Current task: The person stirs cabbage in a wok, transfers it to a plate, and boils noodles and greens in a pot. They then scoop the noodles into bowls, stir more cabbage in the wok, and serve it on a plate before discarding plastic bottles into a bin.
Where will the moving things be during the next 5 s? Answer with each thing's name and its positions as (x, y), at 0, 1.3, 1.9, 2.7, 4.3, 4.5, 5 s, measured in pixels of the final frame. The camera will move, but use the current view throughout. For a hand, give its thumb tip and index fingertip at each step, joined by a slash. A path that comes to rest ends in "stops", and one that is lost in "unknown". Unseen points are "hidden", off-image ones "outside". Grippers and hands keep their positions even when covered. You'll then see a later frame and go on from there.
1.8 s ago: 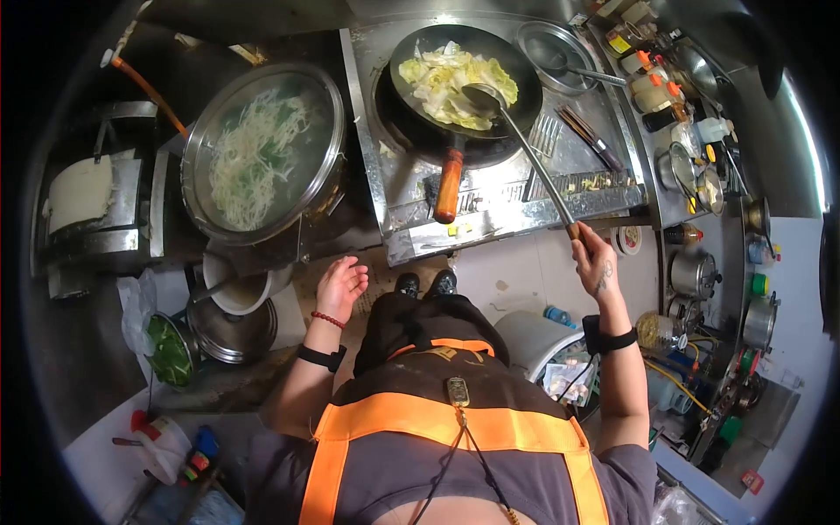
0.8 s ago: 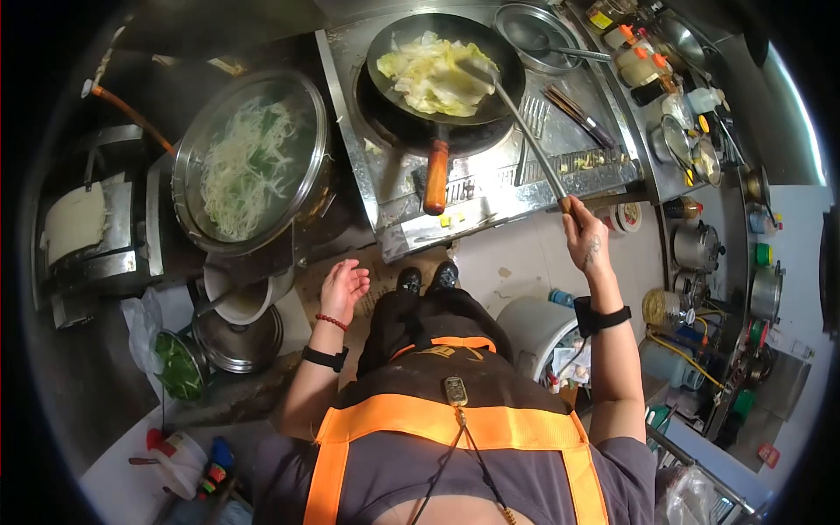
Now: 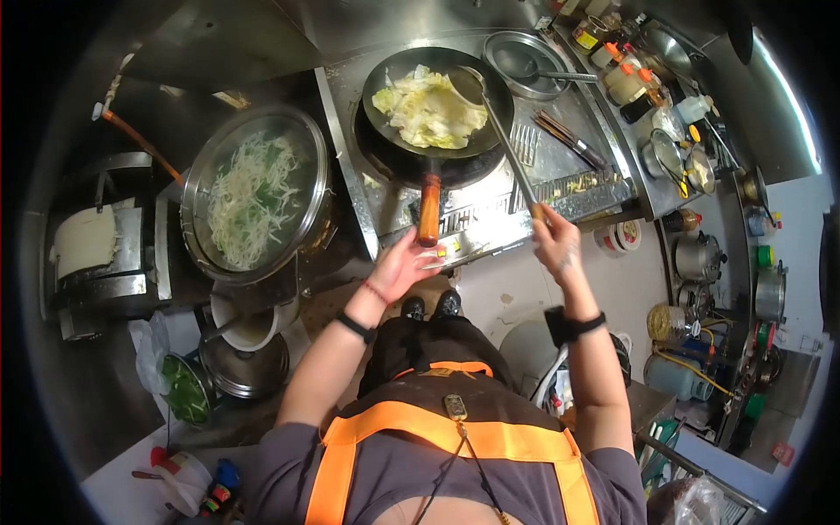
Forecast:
long steel ladle with wooden grip: (508, 150) (460, 163) (496, 177) (470, 178) (492, 145) (473, 165) (463, 165)
left hand: (415, 233)/(431, 239) (423, 211)/(427, 219) (366, 266)/(376, 272) (369, 279)/(376, 285) (431, 217)/(430, 222) (416, 221)/(423, 226) (325, 263)/(334, 263)
right hand: (532, 224)/(536, 209) (518, 230)/(521, 209) (547, 253)/(548, 232) (525, 250)/(522, 233) (528, 228)/(533, 206) (519, 225)/(522, 206) (607, 103)/(611, 97)

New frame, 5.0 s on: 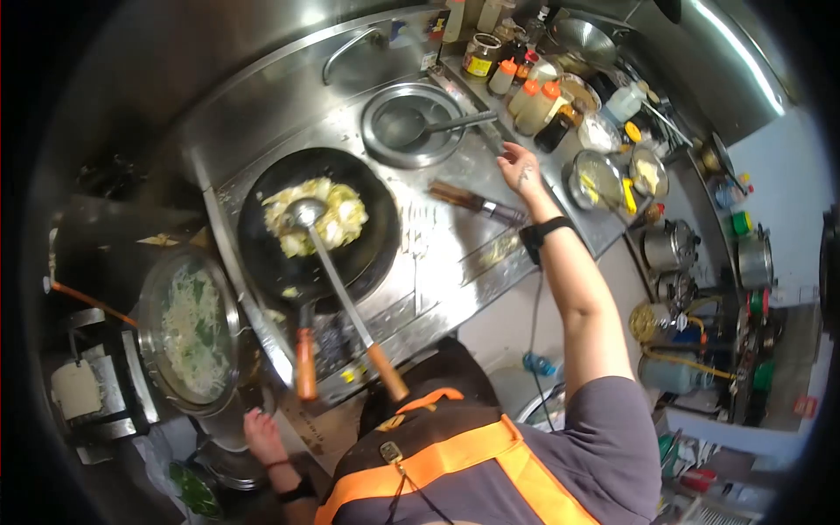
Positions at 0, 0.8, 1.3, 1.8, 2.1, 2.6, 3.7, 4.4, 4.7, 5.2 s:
black wok with wooden handle: (318, 226) (318, 226) (318, 226) (318, 226) (318, 226) (318, 226) (318, 226) (301, 250) (304, 265) (300, 246)
long steel ladle with wooden grip: (344, 297) (344, 297) (344, 297) (344, 297) (344, 297) (344, 297) (379, 257) (405, 282) (406, 252) (387, 287)
chopped cabbage: (319, 217) (319, 217) (319, 217) (319, 217) (319, 217) (319, 217) (307, 220) (308, 255) (302, 238) (305, 233)
small squeeze bottle with orange cap: (503, 76) (503, 77) (446, 82) (379, 163) (470, 76) (507, 82) (486, 103) stops
left hand: (247, 417)/(256, 412) (356, 452)/(361, 453) (379, 429)/(372, 430) (369, 473)/(363, 472) (383, 447)/(377, 446) (417, 425)/(407, 426) (291, 396)/(313, 386) (336, 393)/(335, 394) (341, 405)/(341, 404) (313, 411)/(322, 407)
right hand: (497, 158)/(503, 144) (490, 80)/(506, 70) (460, 87)/(442, 64) (399, 173)/(386, 146) (463, 85)/(471, 75) (495, 103)/(491, 89) (420, 327)/(416, 313) (493, 313)/(476, 292) (507, 318)/(491, 300) (456, 347)/(451, 328)

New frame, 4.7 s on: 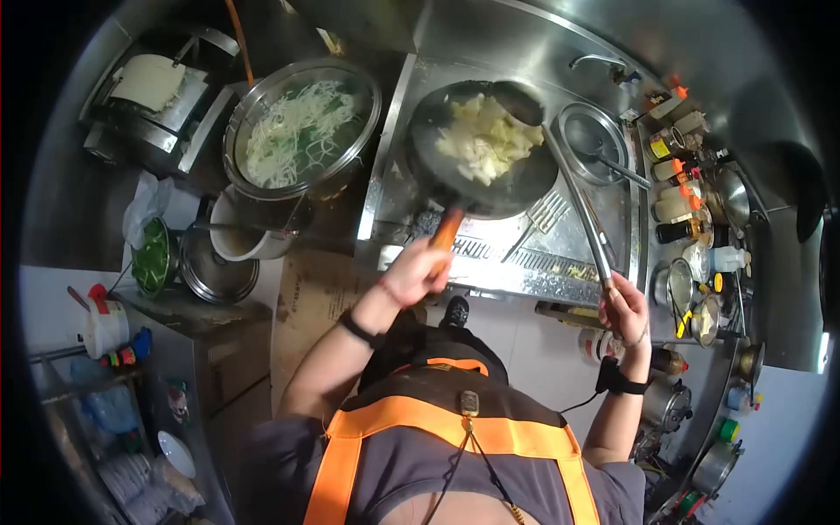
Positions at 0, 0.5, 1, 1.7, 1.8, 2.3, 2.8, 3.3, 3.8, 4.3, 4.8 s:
long steel ladle with wooden grip: (576, 199) (535, 213) (548, 191) (545, 184) (546, 185) (517, 212) (524, 230) (544, 229) stops
left hand: (450, 253)/(449, 253) (383, 253)/(388, 259) (333, 297)/(338, 300) (328, 306)/(338, 310) (333, 304)/(343, 308) (342, 291)/(351, 297) (343, 296)/(352, 302) (349, 292)/(356, 298) (347, 295)/(355, 302) (355, 291)/(362, 297) (400, 262)/(413, 270)
right hand: (612, 289)/(606, 272) (559, 287)/(559, 275) (570, 260)/(577, 244) (561, 240)/(566, 227) (561, 239)/(567, 225) (541, 277)/(540, 266) (551, 306)/(553, 293) (567, 307)/(568, 295) (571, 308)/(570, 296) (570, 302)/(570, 292) (574, 297)/(570, 289)

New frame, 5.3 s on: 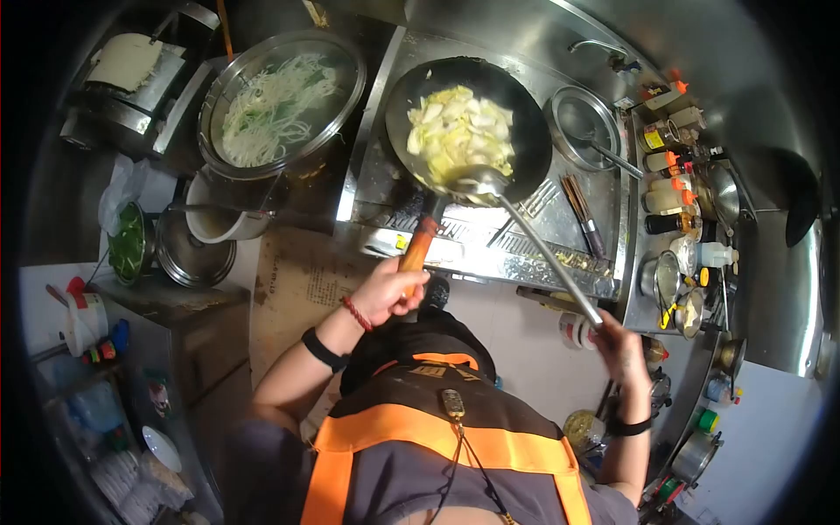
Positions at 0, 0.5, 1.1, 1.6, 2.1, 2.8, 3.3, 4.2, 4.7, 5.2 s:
black wok with wooden handle: (467, 134) (469, 128) (478, 117) (478, 117) (478, 117) (478, 117) (468, 131) (476, 118) stops
long steel ladle with wooden grip: (543, 253) (577, 191) (532, 207) (517, 211) (537, 201) (542, 207) (523, 232) (550, 195) (545, 182) (525, 184)
chopped cabbage: (459, 136) (469, 105) (471, 112) (474, 109) (470, 115) (467, 114) (457, 134) (473, 113) stops
left hand: (427, 273)/(425, 274) (436, 259)/(434, 264) (386, 256)/(393, 268) (338, 276)/(348, 285) (332, 274)/(340, 280) (360, 248)/(371, 257) (428, 258)/(424, 258) (445, 199)/(455, 211) (427, 286)/(425, 291) (413, 267)/(420, 259)
right hand: (596, 338)/(600, 310) (606, 288)/(605, 270) (551, 283)/(547, 281) (544, 292)/(548, 278) (554, 277)/(562, 261) (562, 285)/(563, 272) (575, 322)/(577, 299) (546, 283)/(544, 277) (553, 259)/(552, 253) (504, 310)/(497, 299)

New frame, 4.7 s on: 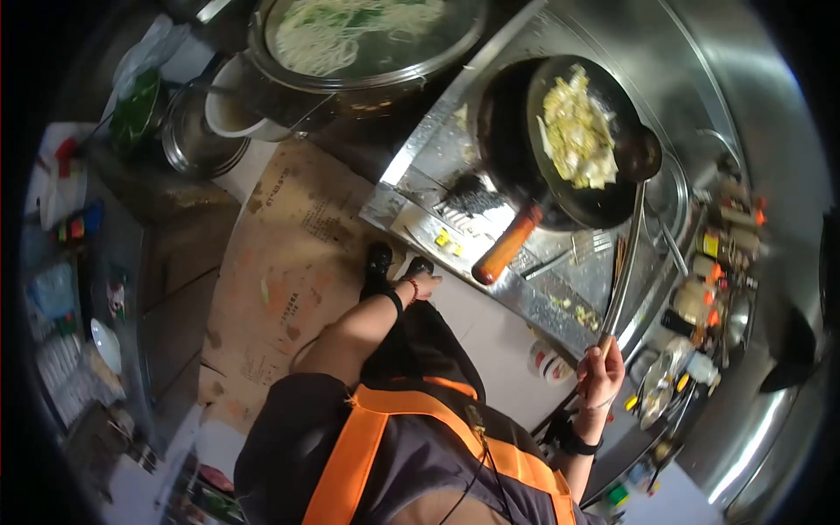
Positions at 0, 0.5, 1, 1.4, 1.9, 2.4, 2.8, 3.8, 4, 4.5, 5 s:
black wok with wooden handle: (584, 144) (584, 144) (584, 144) (584, 144) (584, 144) (554, 160) (245, 211) (90, 410) (92, 405) (92, 395) (85, 391)
long steel ladle with wooden grip: (627, 262) (597, 241) (597, 241) (597, 241) (597, 241) (612, 255) (373, 189) (93, 345) (97, 341) (90, 332) (94, 335)
chopped cabbage: (577, 130) (577, 130) (577, 130) (577, 130) (577, 130) (543, 139) (247, 184) (100, 385) (105, 378) (103, 359) (103, 350)
left hand: (440, 281)/(434, 282) (433, 251)/(443, 245) (432, 260)/(442, 259) (430, 241)/(444, 258) (527, 233)/(536, 245) (471, 352)/(458, 356) (262, 459)/(259, 448) (118, 433)/(120, 433) (117, 425)/(117, 424) (123, 418)/(121, 414) (121, 415)/(118, 413)
right hand: (597, 347)/(598, 338) (519, 359)/(518, 346) (522, 305)/(516, 296) (530, 311)/(528, 302) (528, 341)/(520, 338) (587, 367)/(605, 338) (417, 400)/(417, 370) (92, 352)/(83, 350) (91, 350)/(83, 348) (84, 359)/(76, 356) (92, 357)/(83, 354)

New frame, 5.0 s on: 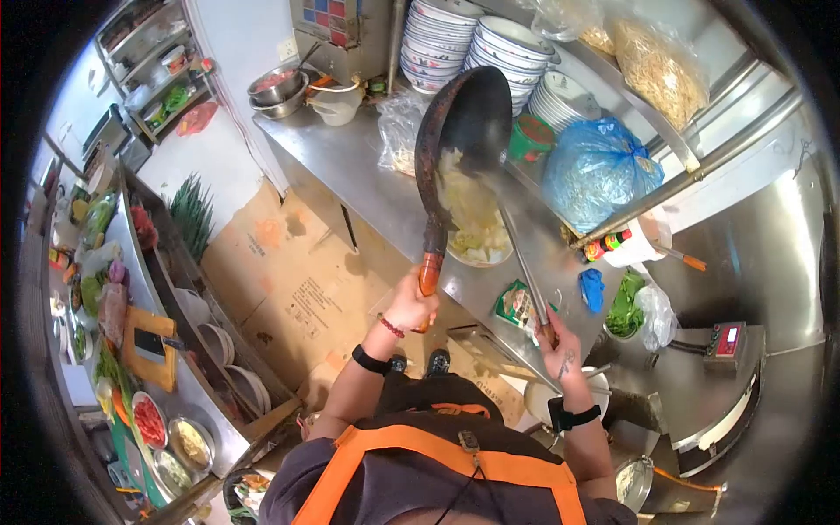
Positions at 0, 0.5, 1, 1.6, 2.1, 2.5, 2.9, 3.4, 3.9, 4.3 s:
black wok with wooden handle: (459, 142) (461, 141) (459, 139) (461, 139) (454, 140) (504, 190) (581, 480) outside outside outside
long steel ladle with wooden grip: (520, 259) (522, 251) (500, 201) (499, 260) (496, 275) (530, 346) (536, 523) outside outside outside
chopped cabbage: (474, 214) (478, 222) (481, 233) (481, 233) (481, 233) (481, 233) (481, 233) hidden hidden hidden
left hand: (439, 298)/(435, 273) (437, 289)/(435, 271) (437, 296)/(434, 275) (435, 294)/(433, 277) (417, 277)/(417, 263) (439, 345)/(439, 331) outside outside outside outside
right hand: (543, 336)/(552, 308) (561, 329)/(568, 299) (539, 300)/(547, 272) (525, 339)/(530, 316) (516, 361)/(524, 335) (525, 453)/(544, 430) outside outside outside outside

